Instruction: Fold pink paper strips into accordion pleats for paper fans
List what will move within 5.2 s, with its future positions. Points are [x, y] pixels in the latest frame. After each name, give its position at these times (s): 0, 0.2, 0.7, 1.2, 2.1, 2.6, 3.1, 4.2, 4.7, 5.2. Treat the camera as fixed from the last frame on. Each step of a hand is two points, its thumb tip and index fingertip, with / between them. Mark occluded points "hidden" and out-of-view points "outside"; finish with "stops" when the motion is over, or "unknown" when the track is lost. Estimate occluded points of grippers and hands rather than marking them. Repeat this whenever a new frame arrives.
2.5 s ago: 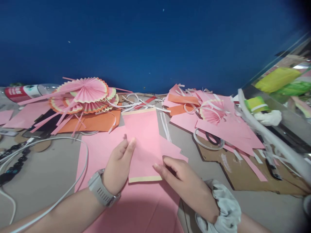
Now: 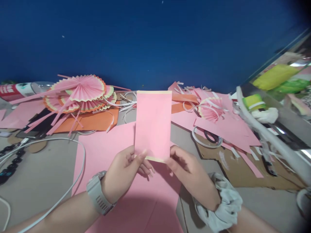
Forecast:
pink paper strip with yellow ends: [153, 126] [154, 125] [164, 139] [162, 144] [168, 146] [169, 140] [182, 190] [152, 157] [154, 167] [153, 167]
left hand: [148, 150]/[149, 161] [148, 151]/[149, 161] [151, 170]/[153, 176] [156, 167]/[153, 197] [161, 176]/[150, 209] [163, 172]/[153, 197] [145, 159]/[162, 173] [146, 152]/[154, 152] [153, 160]/[157, 150] [153, 160]/[157, 148]
right hand: [165, 154]/[171, 166] [164, 155]/[173, 166] [157, 174]/[160, 194] [162, 163]/[168, 188] [199, 129]/[200, 141] [213, 127]/[211, 141] [179, 144]/[185, 159] unknown

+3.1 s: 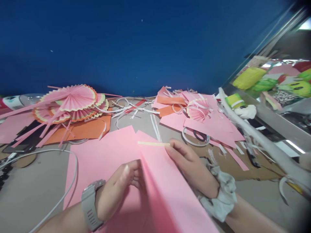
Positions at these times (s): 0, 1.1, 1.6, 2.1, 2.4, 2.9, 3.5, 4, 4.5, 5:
pink paper strip with yellow ends: [171, 191] [143, 161] [145, 171] [144, 171] [146, 173] [137, 164] [147, 186] [149, 184] [157, 187] [153, 174]
left hand: [134, 163]/[153, 176] [137, 157]/[145, 156] [143, 164]/[148, 154] [144, 164]/[148, 151] [145, 169]/[151, 155] [151, 173]/[154, 159] [166, 212]/[158, 214] [158, 176]/[162, 184] [158, 178]/[180, 200] [149, 168]/[156, 170]

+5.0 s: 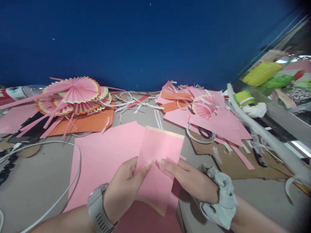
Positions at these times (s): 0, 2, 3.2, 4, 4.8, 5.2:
pink paper strip with yellow ends: [157, 168] [157, 185] [153, 191] [154, 190] [155, 189] [154, 193]
left hand: [153, 162]/[160, 165] [156, 167]/[176, 182] [165, 176]/[178, 205] [162, 172]/[174, 193] [158, 172]/[169, 194] [155, 179]/[160, 191]
right hand: [162, 159]/[146, 157] [151, 175]/[145, 163] [162, 146]/[159, 158] [162, 149]/[170, 158] [164, 147]/[164, 155] [160, 153]/[159, 161]

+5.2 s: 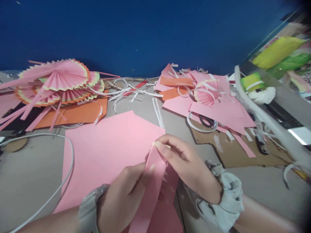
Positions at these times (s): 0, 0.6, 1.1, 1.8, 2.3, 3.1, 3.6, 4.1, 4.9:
pink paper strip with yellow ends: [151, 184] [152, 186] [151, 188] [150, 187] [148, 186] [142, 184] [141, 185] [141, 182] [159, 170]
left hand: [152, 171]/[158, 182] [148, 175]/[155, 176] [153, 169]/[158, 187] [152, 168]/[145, 189] [151, 159]/[138, 175] [148, 153]/[161, 176] [148, 154]/[164, 176] [147, 153]/[160, 173] [155, 165]/[152, 189]
right hand: [158, 143]/[157, 152] [159, 144]/[159, 151] [160, 143]/[159, 150] [157, 143]/[157, 148] [156, 142]/[158, 150] [160, 138]/[165, 154] [153, 151]/[161, 173] [145, 165]/[161, 184] [164, 138]/[169, 151]

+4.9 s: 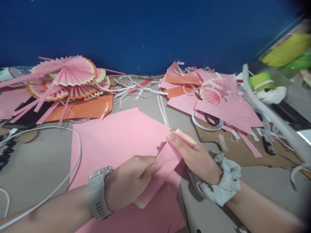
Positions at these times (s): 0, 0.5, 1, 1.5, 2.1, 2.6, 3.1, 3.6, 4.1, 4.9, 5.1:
pink paper strip with yellow ends: [163, 165] [167, 161] [162, 151] [158, 147] [154, 144] [147, 140] [139, 133] [137, 133] [131, 129] [149, 173] [160, 171]
left hand: [159, 160]/[156, 183] [160, 157]/[164, 188] [155, 151]/[161, 180] [152, 149]/[165, 169] [149, 146]/[153, 171] [145, 142]/[147, 159] [138, 140]/[144, 150] [138, 136]/[152, 137] [132, 132]/[148, 130] [152, 154]/[158, 140] [146, 142]/[157, 141]
right hand: [169, 135]/[173, 147] [173, 130]/[176, 141] [168, 134]/[173, 152] [153, 152]/[162, 182] [146, 162]/[159, 174] [147, 161]/[161, 162] [147, 158]/[153, 162] [146, 155]/[159, 166] [143, 159]/[157, 170] [171, 136]/[161, 133] [169, 136]/[166, 134]

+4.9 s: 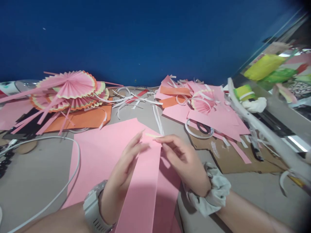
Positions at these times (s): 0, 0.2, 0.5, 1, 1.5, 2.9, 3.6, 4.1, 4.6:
pink paper strip with yellow ends: [144, 181] [155, 179] [154, 180] [151, 186] [144, 179] [161, 164] [147, 171] [145, 172] [148, 167]
left hand: [147, 163]/[152, 149] [142, 151]/[153, 149] [152, 159]/[139, 174] [158, 169]/[149, 179] [161, 170]/[161, 179] [163, 179]/[163, 179] [152, 162]/[160, 157] [148, 155]/[163, 165] [156, 165]/[159, 171]
right hand: [165, 145]/[156, 143] [163, 145]/[161, 144] [160, 143]/[157, 142] [159, 143]/[165, 156] [150, 153]/[152, 159] [173, 138]/[181, 152] [153, 160]/[148, 158] [153, 155]/[146, 154] [152, 153]/[157, 166]

